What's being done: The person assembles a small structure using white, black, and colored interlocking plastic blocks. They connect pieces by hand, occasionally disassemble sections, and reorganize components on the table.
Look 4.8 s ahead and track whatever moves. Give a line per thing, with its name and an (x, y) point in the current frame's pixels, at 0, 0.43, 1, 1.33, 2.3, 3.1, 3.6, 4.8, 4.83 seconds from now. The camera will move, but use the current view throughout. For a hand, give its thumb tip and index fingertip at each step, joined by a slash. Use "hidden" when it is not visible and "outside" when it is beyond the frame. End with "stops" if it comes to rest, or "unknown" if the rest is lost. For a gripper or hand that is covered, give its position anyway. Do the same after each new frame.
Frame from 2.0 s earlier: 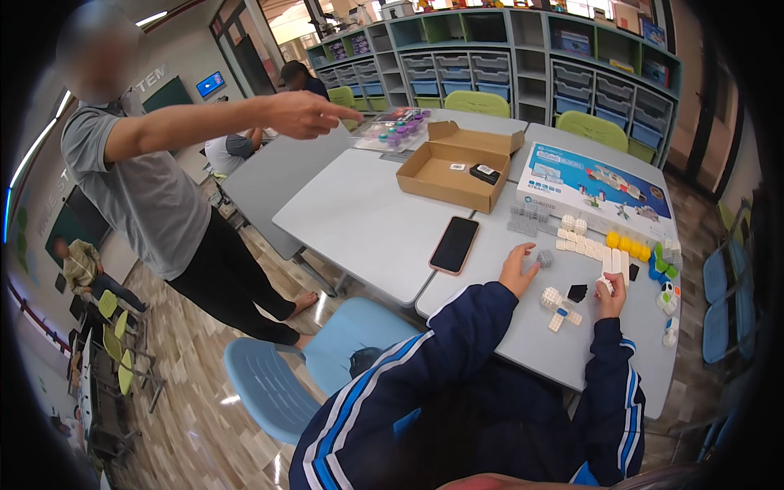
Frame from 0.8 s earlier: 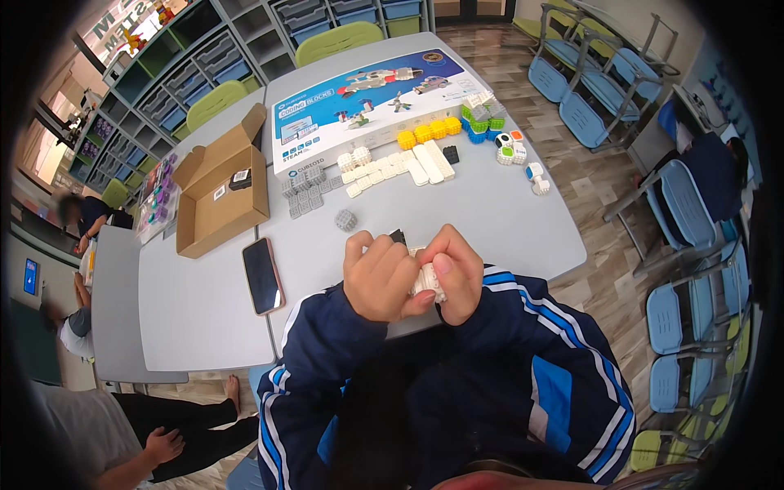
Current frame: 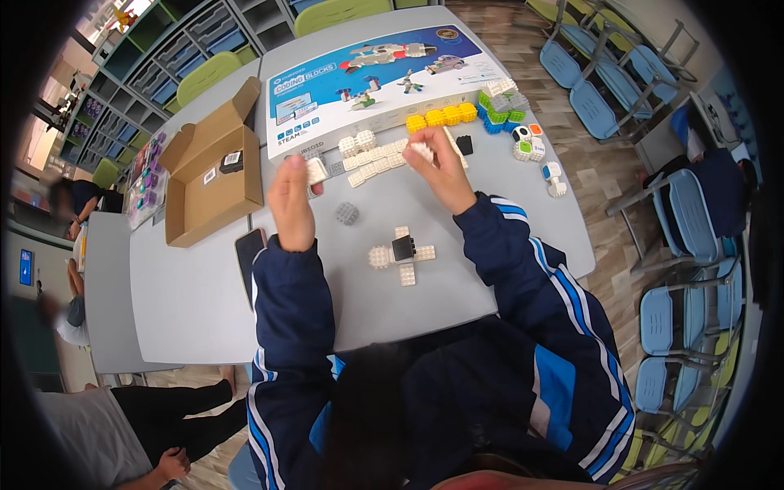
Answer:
white studded cube: (420, 152) (396, 192) stops
small white square plate: (315, 170) (374, 208) (374, 219) stops
bunch of stacked blue, green, white and gray blocks: (502, 105) (502, 105) (502, 105) (502, 105) (502, 105) (493, 106) (504, 180) (486, 189) (485, 190)
left hand: (295, 159)/(321, 174) (371, 197)/(368, 193) (334, 136)/(330, 125) (378, 132)/(383, 89) (374, 139)/(384, 89) (380, 138)/(389, 88) (380, 133)/(387, 87) (394, 120)/(399, 83) (396, 120)/(397, 81)
right hand: (403, 156)/(412, 146) (389, 207)/(400, 188) (394, 209)/(400, 190) (396, 202)/(402, 187) (432, 160)/(443, 145) (490, 106)/(491, 82) (502, 181)/(503, 151) (481, 205)/(479, 177) (482, 205)/(480, 177)

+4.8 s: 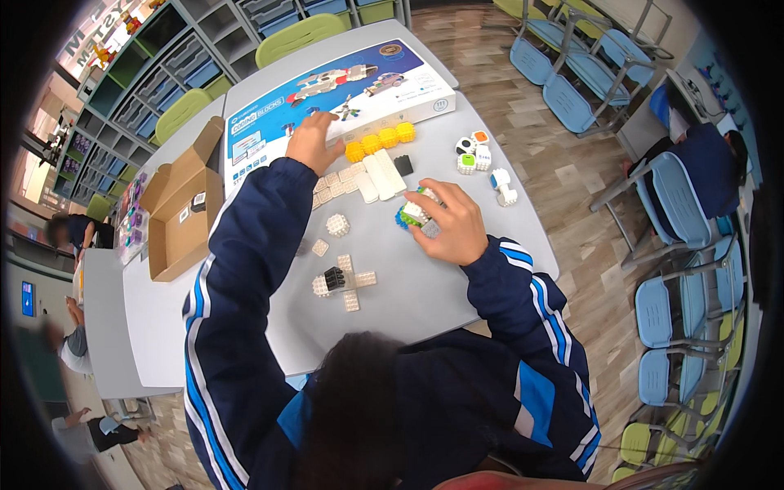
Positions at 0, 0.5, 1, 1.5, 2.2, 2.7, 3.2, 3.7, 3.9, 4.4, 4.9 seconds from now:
coding blocks kit box with hinged lid: (331, 100) (333, 102) (333, 99) (337, 104) (325, 98) (341, 89) (339, 104) (347, 105) (344, 110) (349, 115) (317, 114)
left hand: (339, 146)/(336, 108) (313, 132)/(333, 151) (319, 135)/(329, 152) (322, 129)/(331, 137) (300, 110)/(312, 111) (260, 24)/(268, 29) (247, 77)/(243, 79) (246, 115)/(242, 114) (239, 111)/(235, 115) (237, 100)/(228, 100) (232, 182)/(233, 159)

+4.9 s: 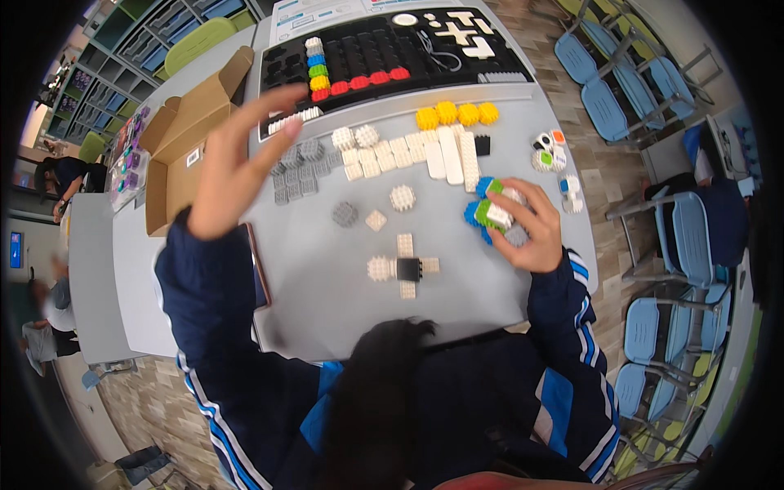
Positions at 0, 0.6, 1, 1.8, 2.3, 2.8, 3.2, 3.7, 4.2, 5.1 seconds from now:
bunch of stacked blue, green, white and gray blocks: (495, 212) (500, 204) (504, 206) (511, 205) stops
black block piece: (409, 269) (409, 269) (409, 269) (409, 269) (409, 269) (412, 274) (416, 273) (406, 278) (426, 248) (438, 230)
small white square plate: hidden hidden hidden hidden hidden hidden (411, 288) (407, 287) (403, 281) (390, 285)
white cross-shaped plate: (409, 265) (409, 265) (409, 265) (409, 265) (409, 265) (404, 302) (411, 329) (406, 334) (407, 329) (389, 314)
white studded cube: (380, 269) (380, 269) (380, 269) (380, 269) (380, 269) (377, 288) (385, 317) hidden hidden (363, 299)
white motor block with blue face: hidden hidden hidden hidden hidden hidden (410, 320) (402, 321) (402, 317) (402, 356)
left hand: (296, 128)/(297, 96) (406, 290)/(378, 247) (399, 289)/(369, 251) (350, 218)/(340, 189) (346, 202)/(329, 176) (408, 296)/(400, 255) (413, 289)/(426, 285) (408, 285)/(415, 294) (405, 284)/(416, 285) (402, 311)/(387, 275)
right hand: (501, 228)/(494, 197) (495, 210)/(495, 171) (492, 227)/(505, 171) (507, 254)/(519, 215) (446, 292)/(447, 265) (401, 285)/(404, 264) (401, 267)/(407, 274) (401, 259)/(401, 274) (428, 226)/(423, 243) (410, 295)/(403, 265)

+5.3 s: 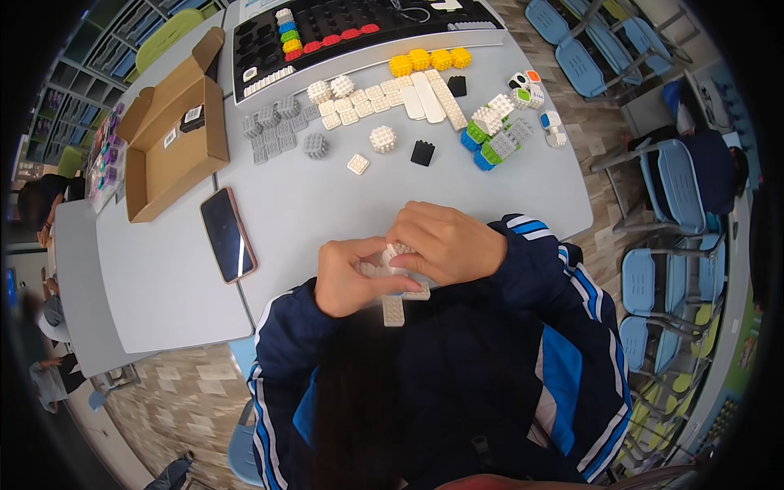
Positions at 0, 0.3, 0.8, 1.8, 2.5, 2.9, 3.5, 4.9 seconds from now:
small white square plate: (397, 255) (405, 295) (407, 295) (398, 184) hidden hidden hidden (401, 184)
white cross-shaped plate: (393, 298) (400, 339) (402, 341) (369, 242) (367, 229) (362, 213) (354, 220) (320, 206)
white studded cube: hidden hidden hidden (336, 204) (357, 194) (381, 191) (404, 172) (408, 228)
white motor block with blue face: (401, 312) (403, 327) (404, 329) (356, 236) (383, 216) (381, 218) (408, 209) (383, 253)
left hand: (408, 282)/(398, 257) (423, 311)/(414, 297) (424, 311)/(413, 301) (345, 202)/(350, 189) (313, 200)/(336, 162) (394, 226)/(376, 183) (323, 206)/(370, 194) (392, 243)/(376, 218)
right hand: (399, 265)/(402, 247) (423, 302)/(418, 295) (421, 301)/(415, 293) (407, 186)/(398, 164) (392, 212)/(394, 183) (389, 213)/(396, 163) (399, 190)/(394, 157) (396, 230)/(403, 220)

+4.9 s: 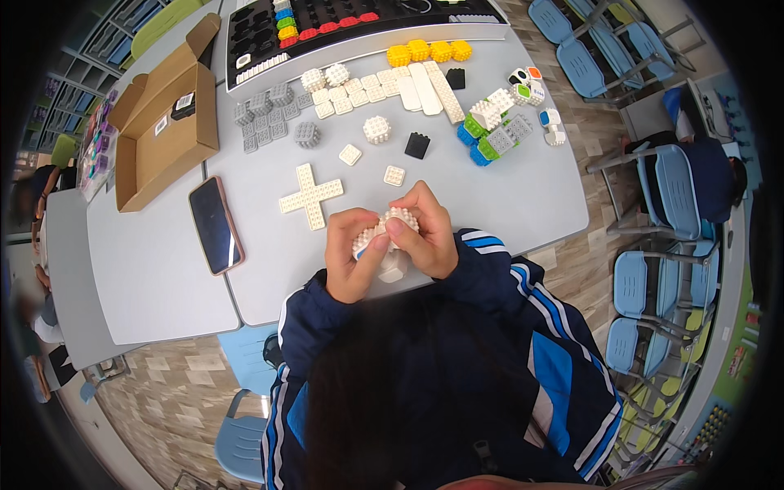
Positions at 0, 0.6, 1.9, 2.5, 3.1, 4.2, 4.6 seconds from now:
white studded cube: (399, 222) (372, 195) (372, 187) stops
white motor block with blue face: (372, 247) (336, 246) (393, 260) (400, 251) (388, 251) (330, 146) (327, 146)
small white square plate: hidden (339, 233) (383, 245) (400, 233) (416, 222) (426, 187) (430, 186)
left hand: (383, 237)/(367, 211) (290, 224)/(314, 200) (395, 244)/(377, 222) (400, 238)/(388, 223) (382, 230)/(382, 227) (348, 120)/(341, 131) (341, 128)/(339, 120)
right hand: (387, 224)/(394, 213) (366, 212)/(371, 178) (402, 244)/(400, 242) (409, 239)/(408, 234) (419, 216)/(417, 212) (423, 200)/(421, 182) (505, 163)/(503, 140)

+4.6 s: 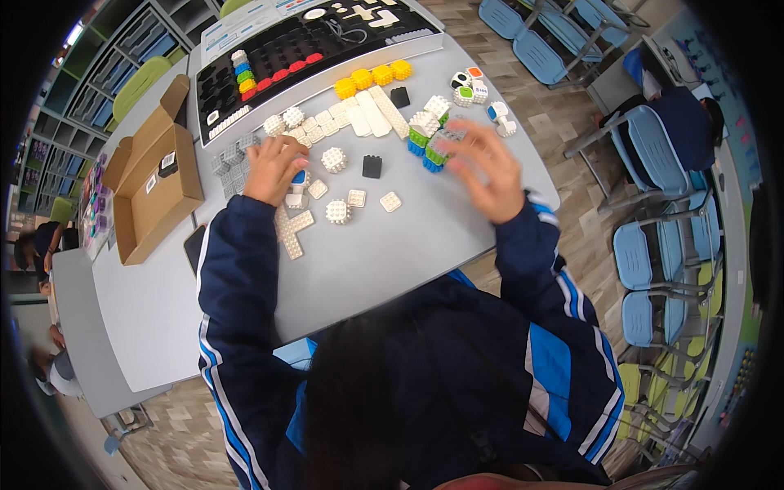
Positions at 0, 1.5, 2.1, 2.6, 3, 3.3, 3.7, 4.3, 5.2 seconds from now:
green studded cube: hidden (365, 267) (364, 279) (369, 276) (346, 254) (347, 254) (354, 247) stops
blue studded cube: hidden (352, 285) (355, 288) (357, 290) (336, 264) (361, 249) hidden hidden hidden
white studded wedge block: hidden (378, 253) (378, 267) (386, 253) (401, 214) (393, 222) (372, 257) (401, 248) (406, 188)
small white square plate: hidden hidden hidden hidden hidden hidden hidden (361, 278) (261, 214)
left hand: (307, 164)/(305, 156) (390, 274)/(386, 260) (381, 278)/(388, 273) (382, 278)/(386, 271) (369, 269)/(348, 238) (372, 270)/(347, 234) (383, 278)/(350, 243) (350, 274)/(364, 266) (283, 236)/(271, 214)
right hand: (451, 163)/(442, 143) (365, 237)/(375, 240) (370, 247)/(358, 260) (379, 221)/(366, 253) (405, 192)/(386, 208) (393, 202)/(377, 214) (374, 243)/(371, 237) (413, 215)/(395, 227) (365, 278)/(360, 229)

